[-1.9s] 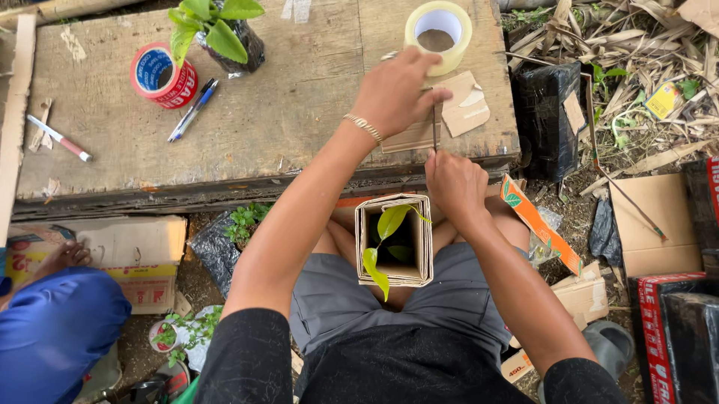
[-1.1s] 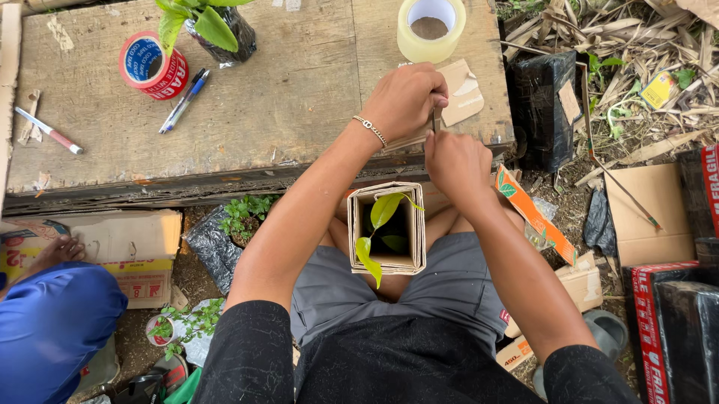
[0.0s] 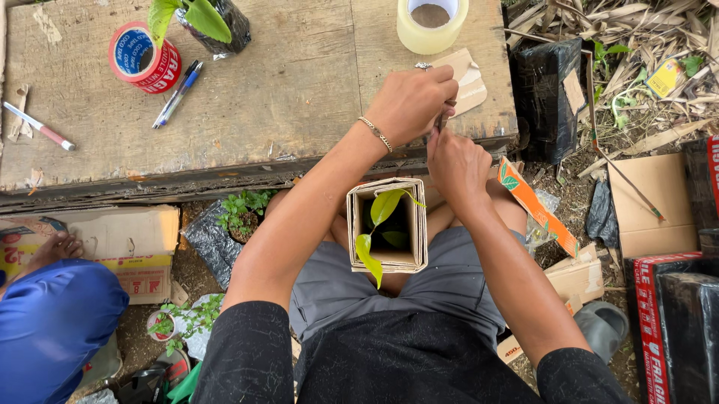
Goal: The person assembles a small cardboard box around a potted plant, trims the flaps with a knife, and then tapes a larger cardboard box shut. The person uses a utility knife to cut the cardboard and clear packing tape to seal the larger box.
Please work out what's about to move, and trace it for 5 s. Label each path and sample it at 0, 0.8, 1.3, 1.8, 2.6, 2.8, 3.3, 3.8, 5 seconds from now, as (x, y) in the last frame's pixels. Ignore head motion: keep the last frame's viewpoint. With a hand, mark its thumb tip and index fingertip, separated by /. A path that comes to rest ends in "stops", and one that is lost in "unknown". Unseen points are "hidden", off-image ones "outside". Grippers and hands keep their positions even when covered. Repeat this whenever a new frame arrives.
square cardboard lid printed GREEN TEA: hidden hidden (417, 117) (416, 120) (415, 124) (410, 116) (413, 124) (408, 131) (424, 129)
flat gray metal knife: (438, 126) (440, 151) (443, 142) (439, 145) (447, 128) (442, 124) (441, 127) (442, 136) (462, 146)
left hand: (452, 109)/(441, 101) (454, 117)/(443, 108) (457, 123)/(449, 83) (464, 113)/(442, 109) (456, 89)/(432, 88) (443, 76)/(416, 68) (449, 82)/(424, 62) (419, 113)/(443, 87) (447, 109)/(445, 99)
right hand: (434, 129)/(445, 145) (435, 171)/(445, 188) (438, 154)/(451, 173) (434, 153)/(445, 173) (438, 151)/(448, 169) (435, 143)/(448, 161) (438, 151)/(454, 169) (441, 161)/(455, 175) (461, 174)/(470, 184)

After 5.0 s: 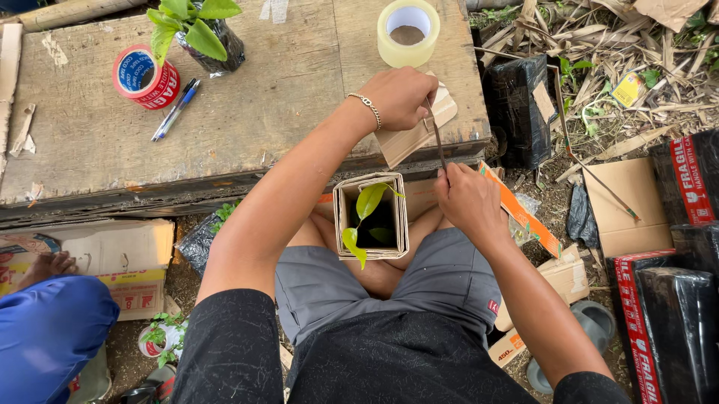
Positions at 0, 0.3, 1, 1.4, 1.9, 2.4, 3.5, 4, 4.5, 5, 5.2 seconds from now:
square cardboard lid printed GREEN TEA: (404, 132) (401, 135) (425, 133) (425, 144) (392, 81) (355, 122) (381, 175) (393, 194) (383, 208) (404, 168) (414, 114)
flat gray metal knife: (439, 146) (435, 151) (455, 139) (451, 163) (449, 187) (415, 114) (387, 119) stops
narrow cardboard strip: hidden hidden hidden hidden (440, 68) (326, 100) (323, 113) stops
left hand: (424, 113)/(423, 105) (426, 119)/(422, 112) (463, 127)/(464, 120) (458, 141)/(455, 131) (440, 42)/(426, 31) (343, 112)/(306, 74) (376, 258)/(368, 250) (386, 256)/(378, 242) (389, 260)/(315, 205) (401, 274)/(333, 185) (402, 272)/(338, 185)
right hand: (440, 172)/(450, 182) (440, 174)/(452, 184) (449, 149)/(459, 168) (443, 169)/(453, 183) (440, 224)/(448, 232) (423, 122)/(434, 95) (389, 158)/(385, 139) (409, 170)/(407, 151) (399, 187)/(397, 163) (450, 146)/(446, 135) (440, 165)/(437, 154)

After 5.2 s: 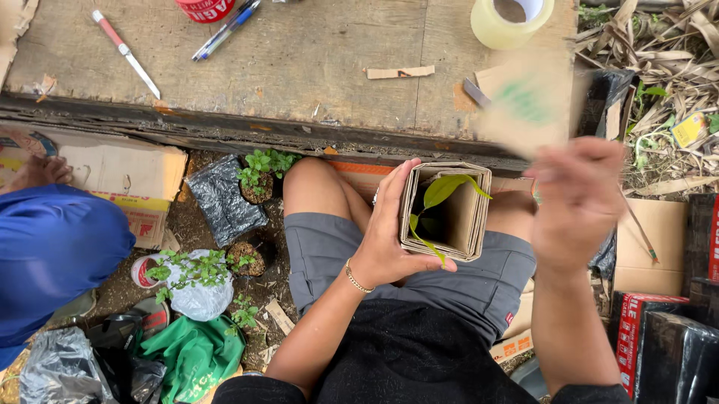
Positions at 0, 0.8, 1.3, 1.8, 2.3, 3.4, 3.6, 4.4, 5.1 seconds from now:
tall cardboard box with a plant inside: (445, 211) (433, 210) (432, 206) (451, 201) stops
square cardboard lid printed GREEN TEA: (530, 103) (452, 172) (445, 185) (462, 188) (463, 191) (462, 198) (457, 195) (598, 165) (464, 196)
left hand: (451, 271)/(409, 161) (453, 247)/(433, 218) (457, 249)/(378, 194) (450, 264)/(420, 145) (463, 253)/(419, 143) (461, 253)/(437, 154) (457, 250)/(433, 150) (461, 256)/(421, 143) (463, 258)/(416, 141)
right hand: (537, 170)/(542, 158) (472, 221)/(469, 211) (469, 235)/(464, 222) (478, 244)/(479, 229) (484, 243)/(484, 235) (472, 224)/(488, 187) (433, 251)/(464, 152) (620, 213)/(649, 236) (481, 221)/(504, 241)

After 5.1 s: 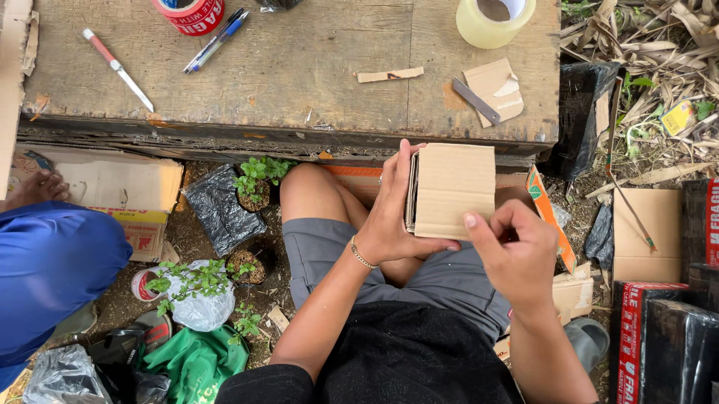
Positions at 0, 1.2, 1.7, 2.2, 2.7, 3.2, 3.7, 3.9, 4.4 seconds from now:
tall cardboard box with a plant inside: (447, 198) (458, 170) (455, 170) (458, 170) (456, 171) (455, 191) (451, 200) stops
square cardboard lid printed GREEN TEA: (454, 192) (465, 165) (456, 168) (460, 169) (458, 171) (455, 195) stops
left hand: (456, 253)/(403, 140) (464, 217)/(458, 153) (461, 221)/(442, 132) (459, 228)/(447, 152) (461, 222)/(445, 153) (451, 243)/(428, 132) (450, 250)/(434, 141) (450, 248)/(438, 146) (450, 242)/(443, 149)
right hand: (473, 216)/(496, 234) (463, 209)/(465, 178) (456, 222)/(463, 199) (465, 213)/(470, 210) (471, 226)/(486, 156) (464, 248)/(499, 140) (458, 253)/(505, 150) (458, 252)/(499, 148) (460, 248)/(488, 146)

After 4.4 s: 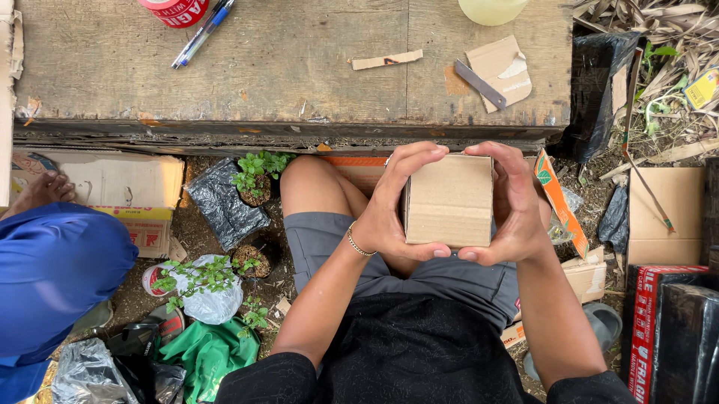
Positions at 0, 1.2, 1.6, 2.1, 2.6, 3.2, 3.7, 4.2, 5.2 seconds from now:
tall cardboard box with a plant inside: (447, 202) (461, 205) (434, 204) (446, 205) (446, 198) (448, 190) (450, 199) (437, 205) (435, 225)
square cardboard lid printed GREEN TEA: (449, 201) (465, 204) (434, 198) (447, 210) (446, 198) (450, 189) (451, 199) (438, 206) (437, 225)
left hand: (448, 249)/(438, 153) (465, 249)/(440, 165) (483, 236)/(391, 195) (451, 248)/(387, 163) (451, 254)/(396, 138) (447, 244)/(377, 133) (431, 221)/(400, 140) (428, 235)/(400, 193) (441, 272)/(386, 191)
right hand: (459, 254)/(488, 146) (459, 253)/(491, 234) (430, 236)/(485, 209) (449, 248)/(486, 194) (459, 246)/(475, 181) (462, 238)/(462, 179) (470, 259)/(521, 170) (437, 253)/(486, 191) (469, 238)/(484, 199)

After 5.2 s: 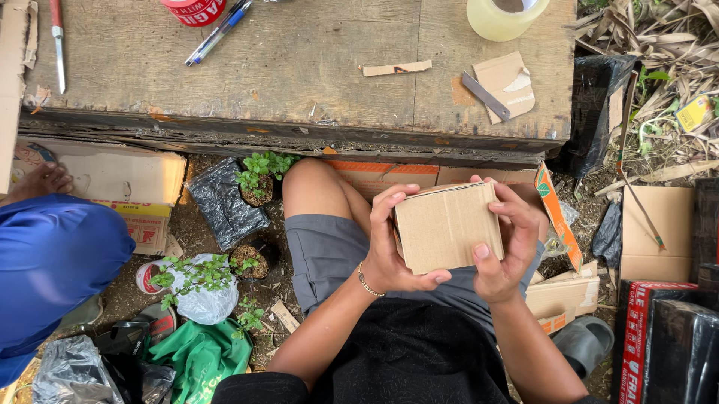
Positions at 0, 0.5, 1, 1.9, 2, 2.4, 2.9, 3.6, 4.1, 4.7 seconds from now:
tall cardboard box with a plant inside: (446, 228) (442, 228) (438, 227) (437, 223) (435, 223) (443, 217) (443, 236) (585, 60) (598, 10) (577, 18)
square cardboard lid printed GREEN TEA: (448, 228) (445, 229) (440, 228) (438, 225) (435, 226) (444, 218) (445, 234) outside outside outside
flat gray metal knife: (485, 98) (485, 98) (485, 98) (518, 104) (510, 97) (508, 96) (546, 137) (619, 153) stops
narrow cardboard strip: (397, 68) (397, 68) (422, 105) hidden hidden hidden hidden hidden hidden hidden
small torn cardboard scrap: (503, 86) (503, 86) (503, 86) (529, 83) (529, 83) (544, 100) (444, 275) stops
left hand: (450, 276)/(399, 192) (447, 273)/(396, 196) (442, 271)/(393, 193) (436, 270)/(390, 190) (435, 270)/(388, 191) (440, 260)/(393, 183) (437, 292)/(375, 193) (579, 83)/outside (591, 17)/outside (570, 43)/outside
right hand: (481, 242)/(496, 204) (467, 111)/(463, 89) (437, 123)/(431, 107) (499, 103)/(509, 95) (502, 101)/(511, 92) (504, 105)/(509, 96) (539, 151)/(545, 151) (650, 107)/outside outside outside

